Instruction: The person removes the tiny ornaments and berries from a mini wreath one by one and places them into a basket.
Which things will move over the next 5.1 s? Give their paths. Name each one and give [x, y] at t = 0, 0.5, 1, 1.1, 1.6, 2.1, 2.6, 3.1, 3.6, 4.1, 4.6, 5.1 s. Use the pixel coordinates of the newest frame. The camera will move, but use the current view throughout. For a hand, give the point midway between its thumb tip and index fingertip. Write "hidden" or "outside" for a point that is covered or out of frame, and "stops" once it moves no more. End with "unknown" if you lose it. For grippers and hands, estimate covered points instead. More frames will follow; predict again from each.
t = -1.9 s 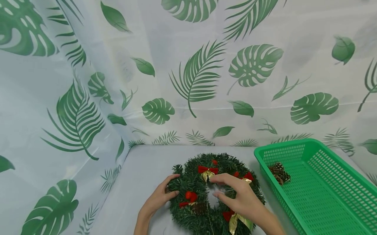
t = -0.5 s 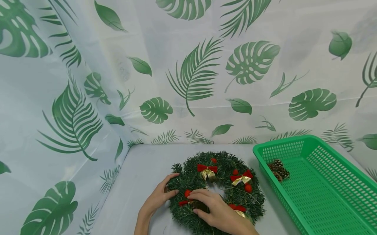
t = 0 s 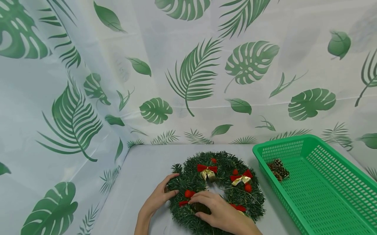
small brown pine cone: [200, 208] [200, 206] [203, 201] [203, 200] [210, 196] [224, 194] [236, 193] [246, 190] [254, 187] [266, 181] [275, 176] [282, 172]
right hand: [198, 208] [201, 206] [203, 201] [204, 200] [211, 195] [224, 193] [236, 191] [248, 189] [256, 187] [268, 181] [277, 175] [284, 171]

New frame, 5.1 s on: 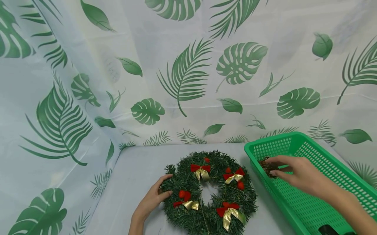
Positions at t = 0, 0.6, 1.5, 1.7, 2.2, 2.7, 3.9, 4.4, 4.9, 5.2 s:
small brown pine cone: [272, 168] [280, 166] [283, 162] [283, 161] [281, 161] [279, 162] [279, 166] stops
right hand: [275, 167] [281, 165] [283, 161] [283, 160] [282, 161] [281, 162] [278, 157] [273, 158] [264, 165] [258, 169]

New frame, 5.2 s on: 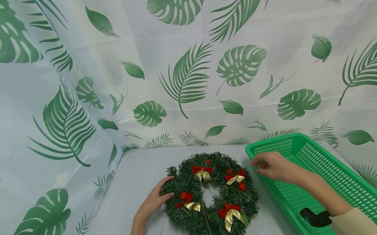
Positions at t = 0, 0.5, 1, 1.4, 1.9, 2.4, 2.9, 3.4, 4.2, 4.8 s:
red berry ornament: [242, 186] [242, 186] [242, 186] [242, 186] [241, 186] [242, 186] [242, 180] [246, 172] [260, 167] [270, 169]
right hand: [260, 170] [254, 178] [249, 184] [248, 187] [246, 189] [246, 189] [245, 185] [249, 176] [262, 170] [273, 171]

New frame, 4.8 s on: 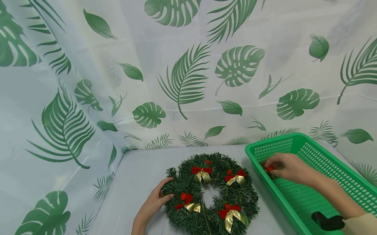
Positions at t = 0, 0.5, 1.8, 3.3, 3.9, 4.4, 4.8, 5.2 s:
red berry ornament: [269, 169] [276, 172] hidden [279, 188] stops
right hand: [273, 171] [281, 174] [282, 183] [267, 170] [256, 173] [248, 182] [245, 189] [240, 193]

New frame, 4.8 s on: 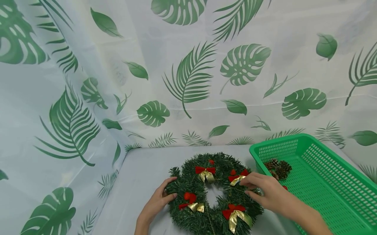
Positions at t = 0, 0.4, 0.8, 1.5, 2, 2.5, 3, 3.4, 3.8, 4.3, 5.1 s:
red berry ornament: [232, 207] [232, 207] [232, 207] [232, 207] [231, 205] [231, 205] [231, 205] [232, 205] [233, 204] [238, 201] [256, 195]
right hand: [249, 189] [244, 193] [240, 194] [233, 202] [232, 209] [233, 207] [234, 206] [235, 209] [235, 206] [241, 204] [258, 197]

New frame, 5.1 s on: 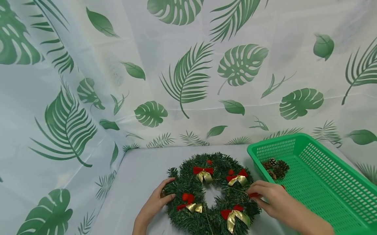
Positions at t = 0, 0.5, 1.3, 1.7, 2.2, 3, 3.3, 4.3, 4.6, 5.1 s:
red berry ornament: [253, 195] [268, 187] [278, 178] [278, 177] [283, 178] [286, 182] [286, 183] stops
right hand: [256, 197] [272, 189] [282, 180] [283, 179] [288, 180] [290, 182] [290, 183] [290, 183] [290, 181] [284, 176]

